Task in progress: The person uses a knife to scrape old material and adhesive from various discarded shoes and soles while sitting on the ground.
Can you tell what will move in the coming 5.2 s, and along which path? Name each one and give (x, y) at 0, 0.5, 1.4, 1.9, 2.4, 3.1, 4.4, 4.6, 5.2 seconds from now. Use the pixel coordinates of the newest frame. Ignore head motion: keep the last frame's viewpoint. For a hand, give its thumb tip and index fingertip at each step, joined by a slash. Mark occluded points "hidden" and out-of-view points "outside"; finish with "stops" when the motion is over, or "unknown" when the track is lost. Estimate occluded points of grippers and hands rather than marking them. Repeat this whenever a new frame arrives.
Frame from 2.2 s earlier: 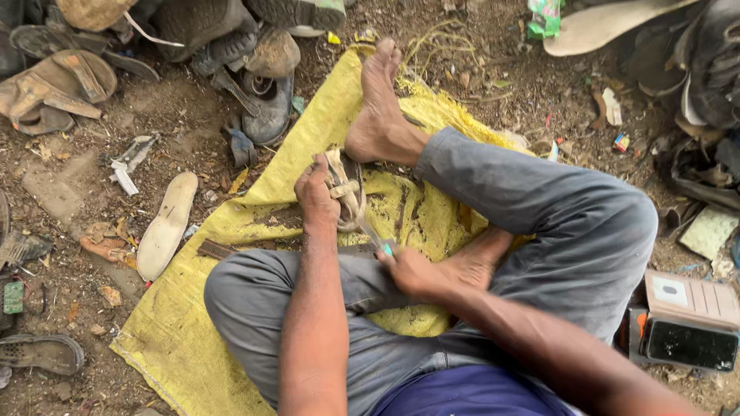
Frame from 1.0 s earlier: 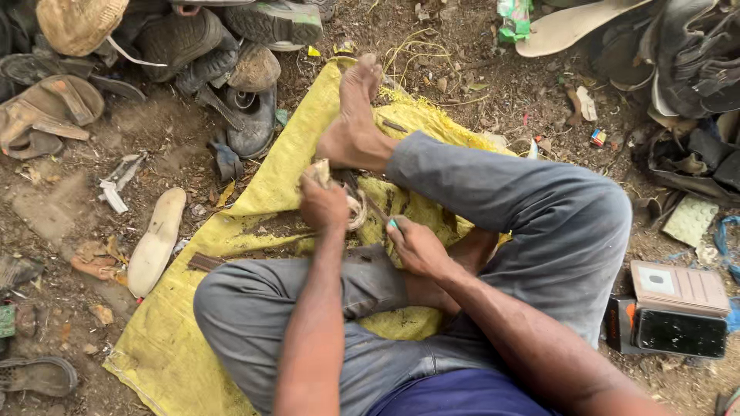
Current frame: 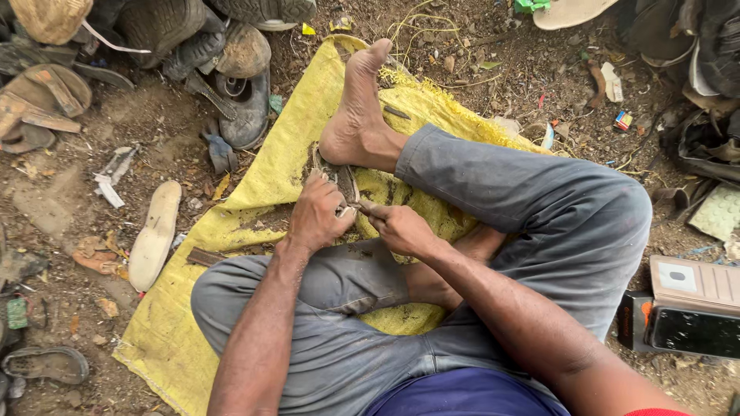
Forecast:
knife with teal handle: (363, 208) (364, 207) (373, 251) (388, 241) (321, 182) (341, 212) (385, 200) (381, 206) (380, 210)
small beige sandal: (339, 187) (338, 178) (338, 193) (333, 197) (330, 200) (327, 188) (327, 189) (326, 191) (321, 185)
left hand: (348, 207)/(337, 209) (352, 198)/(341, 205) (322, 206)/(307, 213) (338, 196)/(293, 170) (320, 190)/(317, 207) (315, 205)/(318, 224) (264, 205)/(263, 205) (333, 188)/(303, 167) (360, 209)/(310, 179)
right hand: (372, 218)/(363, 206) (371, 227)/(358, 206) (375, 267)/(366, 234) (390, 252)/(378, 238) (340, 197)/(321, 173) (366, 233)/(338, 203) (404, 220)/(391, 200) (392, 217)/(379, 200) (393, 214)/(375, 203)

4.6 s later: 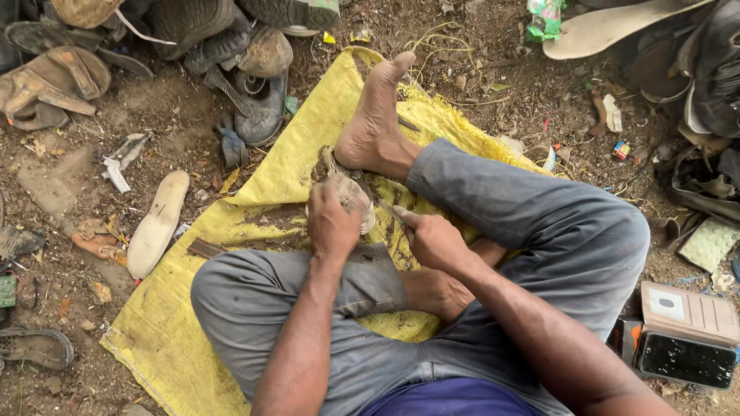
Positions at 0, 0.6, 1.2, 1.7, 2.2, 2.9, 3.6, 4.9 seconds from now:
knife with teal handle: (397, 214) (395, 218) (392, 212) (391, 215) (378, 211) (392, 209) (383, 201) (374, 197)
small beige sandal: (347, 194) (341, 189) (342, 185) (343, 184) (339, 185) (365, 207) hidden hidden
left hand: (352, 193)/(325, 169) (374, 216)/(329, 182) (367, 211)/(326, 182) (368, 213)/(327, 183) (338, 198)/(330, 188) outside (167, 263)/(171, 252) (211, 231)/(207, 220)
right hand: (407, 226)/(395, 208) (408, 222)/(390, 211) (402, 224)/(391, 206) (394, 220)/(381, 205) (396, 222)/(380, 211) (403, 223)/(393, 207) (394, 217)/(387, 198) (378, 213)/(378, 189)

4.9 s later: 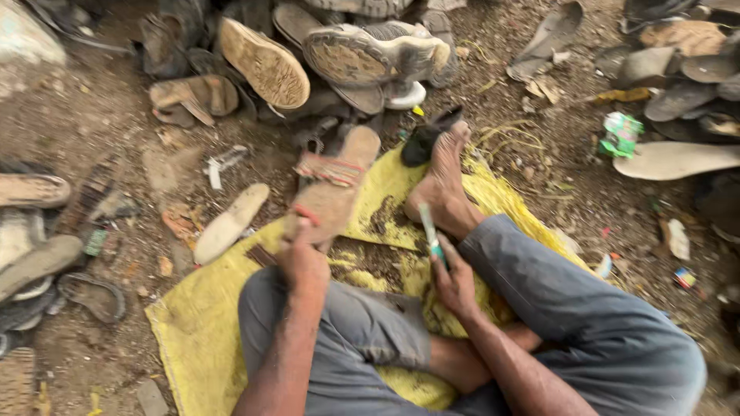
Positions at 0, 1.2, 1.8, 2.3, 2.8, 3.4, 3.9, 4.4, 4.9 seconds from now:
knife with teal handle: (432, 237) (407, 233) (406, 260) (399, 227) (391, 224) (403, 243) (417, 235) (415, 256) (403, 243)
flat brown sandal: (335, 187) (389, 221) (382, 227) (378, 231) (376, 226) (378, 233) (389, 232) (411, 224) (412, 217)
red patterned sandal strap: (330, 171) hidden hidden (361, 205) (368, 209) (301, 189) (297, 198) stops
left hand: (297, 221)/(294, 213) (397, 227)/(388, 228) (384, 227)/(387, 231) (344, 183)/(352, 183) (351, 187)/(359, 191) (342, 209)/(341, 194) (370, 241)/(373, 240) (399, 248)/(395, 248) (393, 239)/(390, 235)
right hand: (433, 252)/(438, 231) (412, 242)/(411, 232) (413, 275)/(410, 258) (402, 235)/(400, 214) (393, 229)/(389, 223) (405, 257)/(402, 242) (419, 252)/(420, 229) (419, 263)/(418, 241) (408, 253)/(405, 236)

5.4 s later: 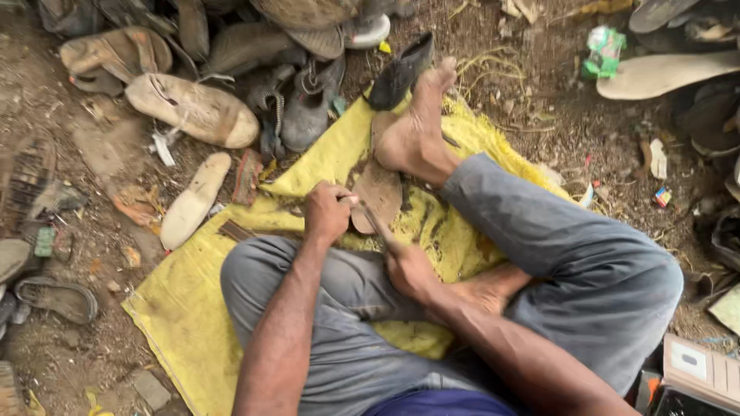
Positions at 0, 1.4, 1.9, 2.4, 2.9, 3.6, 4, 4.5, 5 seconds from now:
knife with teal handle: (379, 229) (372, 232) (439, 194) (568, 150) (462, 184) (420, 216) (428, 204) (438, 195) (430, 201)
flat brown sandal: (377, 185) (377, 185) (402, 207) (514, 221) hidden hidden hidden hidden hidden
small grey lace-up shoe: (310, 103) (310, 103) (310, 103) (310, 103) (310, 103) (320, 103) (322, 143) (348, 169) (349, 196)
left hand: (355, 199)/(350, 198) (292, 167)/(281, 169) (393, 230)/(388, 235) (313, 171)/(313, 174) (329, 139)/(298, 101) (329, 124)/(298, 112) (309, 156)/(300, 166) (350, 184)/(354, 164) (395, 185)/(388, 183)
right hand: (386, 247)/(379, 235) (375, 240)/(371, 231) (421, 217)/(428, 220) (487, 208)/(489, 197) (459, 209)/(454, 211) (419, 238)/(424, 237) (423, 229)/(429, 230) (436, 209)/(440, 224) (434, 217)/(433, 224)

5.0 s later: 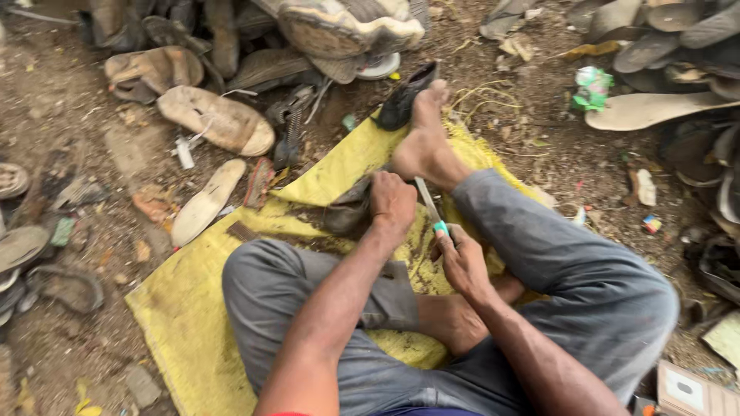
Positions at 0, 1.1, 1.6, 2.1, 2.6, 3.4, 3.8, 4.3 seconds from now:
knife with teal handle: (434, 214) (404, 216) (402, 217) (397, 215) (382, 231) (404, 228) (399, 226) (406, 269)
small grey lace-up shoe: (357, 206) (375, 189) (377, 190) (384, 187) (390, 184) (400, 197) (401, 199) (408, 202)
left hand: (401, 198)/(396, 196) (387, 199)/(379, 199) (382, 199)/(378, 197) (385, 197)/(375, 194) (383, 192)/(375, 190) (401, 209)/(388, 214) (400, 208)/(379, 217) (412, 201)/(394, 215)
right hand: (437, 229)/(435, 236) (416, 248)/(411, 218) (410, 249)/(408, 219) (399, 227)/(398, 205) (388, 254)/(388, 235) (403, 234)/(402, 213) (396, 234)/(399, 215) (403, 285)/(406, 255)

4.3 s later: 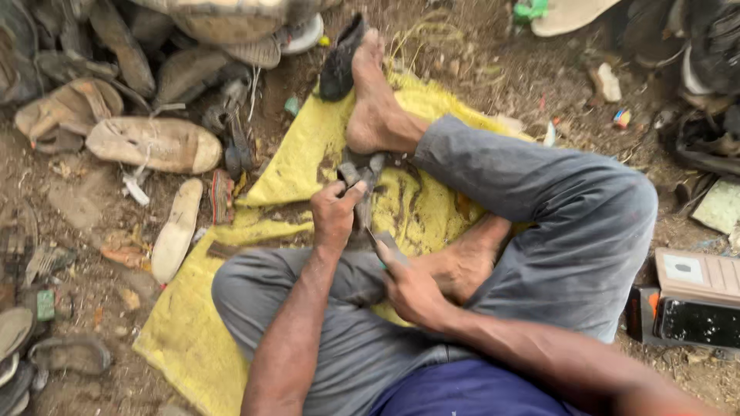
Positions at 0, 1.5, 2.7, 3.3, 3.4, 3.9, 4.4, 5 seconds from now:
knife with teal handle: (379, 251) (423, 225) (421, 231) (396, 183) (432, 158) (547, 114) (506, 139) (419, 188)
small grey lace-up shoe: (358, 185) (391, 159) (385, 167) (372, 168) (375, 169) (404, 167) (368, 191) (352, 193)
red-edged shoe sole: hidden hidden (397, 168) (391, 172) (395, 167) outside outside hidden
left hand: (363, 182)/(350, 201) (414, 176)/(404, 191) (345, 167)/(354, 168) (319, 175)/(330, 159) (337, 172)/(352, 163) (410, 201)/(411, 197) (425, 176)/(427, 174) (391, 158)/(389, 167)
right hand: (381, 267)/(376, 236) (427, 240)/(429, 246) (418, 242)/(417, 243) (406, 203)/(406, 200) (446, 160)/(433, 174) (541, 119)/(531, 124) (490, 159)/(487, 140) (427, 194)/(430, 208)

